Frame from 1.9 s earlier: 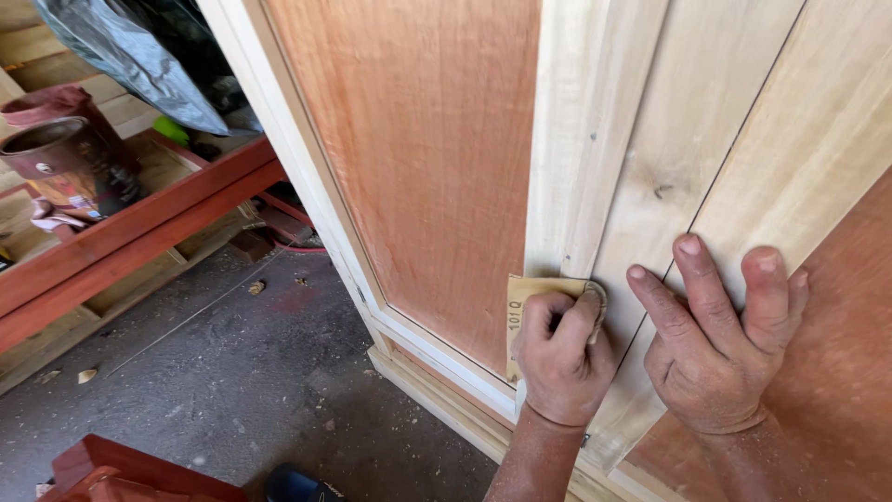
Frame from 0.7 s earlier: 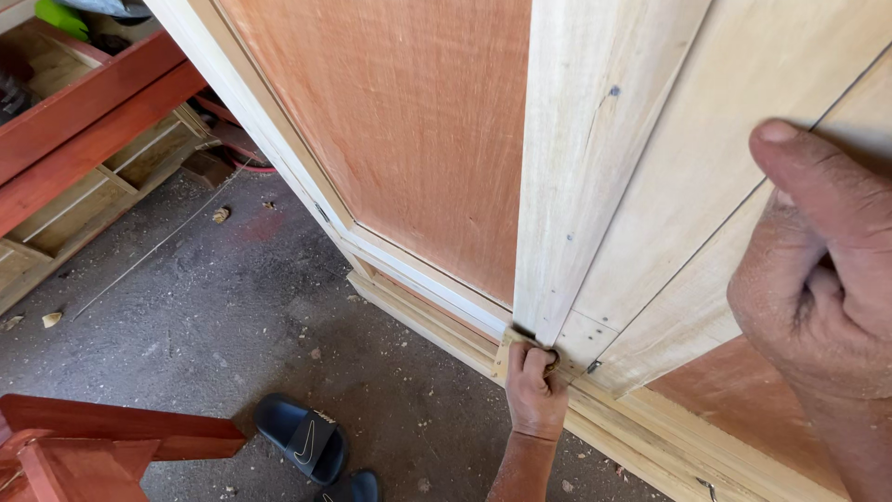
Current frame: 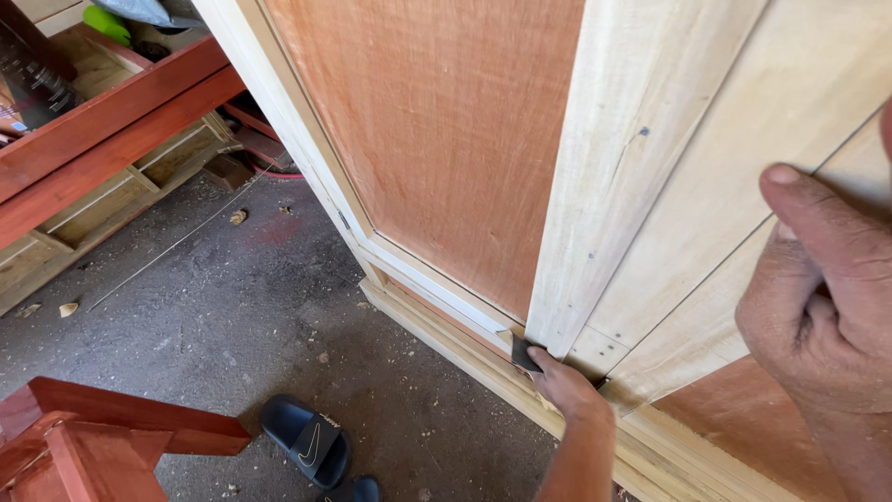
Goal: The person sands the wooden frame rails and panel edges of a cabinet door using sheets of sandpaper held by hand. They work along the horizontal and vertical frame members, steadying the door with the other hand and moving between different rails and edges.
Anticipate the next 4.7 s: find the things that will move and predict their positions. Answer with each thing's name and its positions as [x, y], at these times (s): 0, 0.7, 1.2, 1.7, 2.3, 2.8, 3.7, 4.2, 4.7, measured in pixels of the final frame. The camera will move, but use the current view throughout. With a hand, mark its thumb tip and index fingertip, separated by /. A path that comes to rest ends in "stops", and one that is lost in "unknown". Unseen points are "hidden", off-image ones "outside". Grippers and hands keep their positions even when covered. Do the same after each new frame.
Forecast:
yellow-backed sandpaper sheet: [521, 350] [509, 329] [514, 326] [542, 240] [529, 151] [532, 204] [547, 43] [553, 73] [567, 25]
left hand: [524, 344]/[541, 338] [520, 332]/[530, 333] [523, 325]/[526, 335] [594, 282]/[558, 238] [603, 203]/[570, 151] [595, 238]/[576, 181] [611, 136]/[589, 67] [628, 157]/[596, 93] [649, 125]/[620, 52]
right hand: [800, 227]/[787, 174] [549, 338]/[555, 340] [787, 223]/[756, 187] [765, 224]/[743, 200] [713, 231]/[688, 205] [693, 233]/[670, 210] [670, 226]/[658, 208] [663, 229]/[671, 208] [660, 225]/[677, 213]

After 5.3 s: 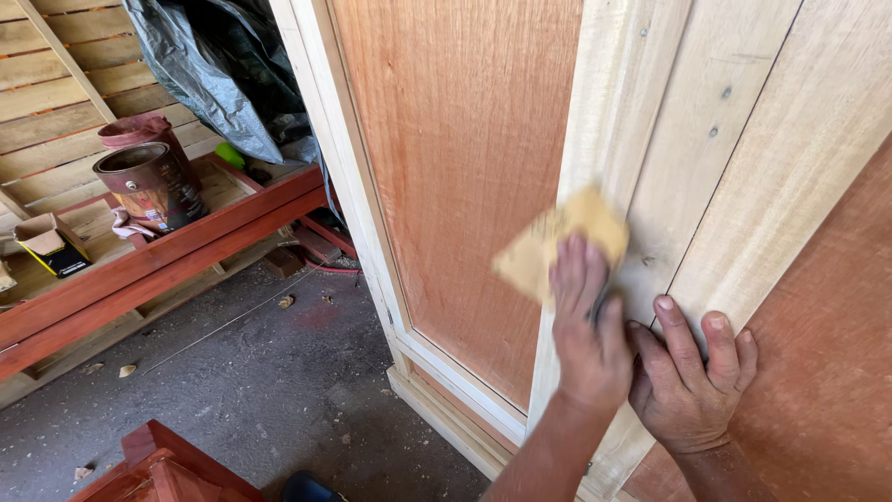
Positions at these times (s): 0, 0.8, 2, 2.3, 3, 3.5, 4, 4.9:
yellow-backed sandpaper sheet: [563, 245] [567, 179] [564, 133] [553, 152] [562, 15] outside outside [558, 3]
left hand: [610, 299]/[594, 244] [637, 221]/[613, 167] [616, 158]/[598, 101] [599, 162]/[571, 115] [588, 17]/[595, 20] outside outside/[602, 24] [582, 17]/[586, 12]
right hand: [645, 342]/[640, 329] [810, 141]/[764, 101] [770, 145]/[733, 112] [764, 145]/[730, 107] [767, 143]/[726, 114] [767, 140]/[724, 116] [753, 138]/[718, 120] [754, 144]/[716, 124]

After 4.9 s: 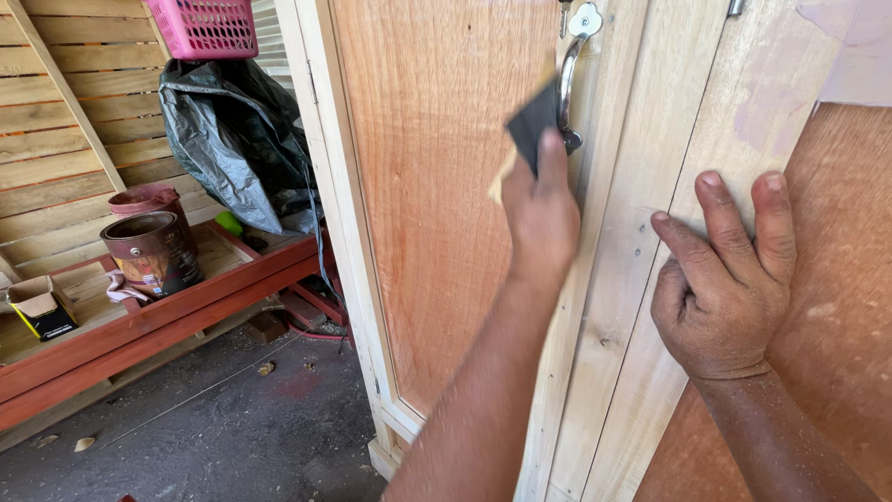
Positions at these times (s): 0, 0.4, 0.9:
yellow-backed sandpaper sheet: [531, 128] [532, 157] [535, 232]
left hand: [550, 141]/[553, 134] [557, 159]/[542, 120] [574, 267]/[559, 224]

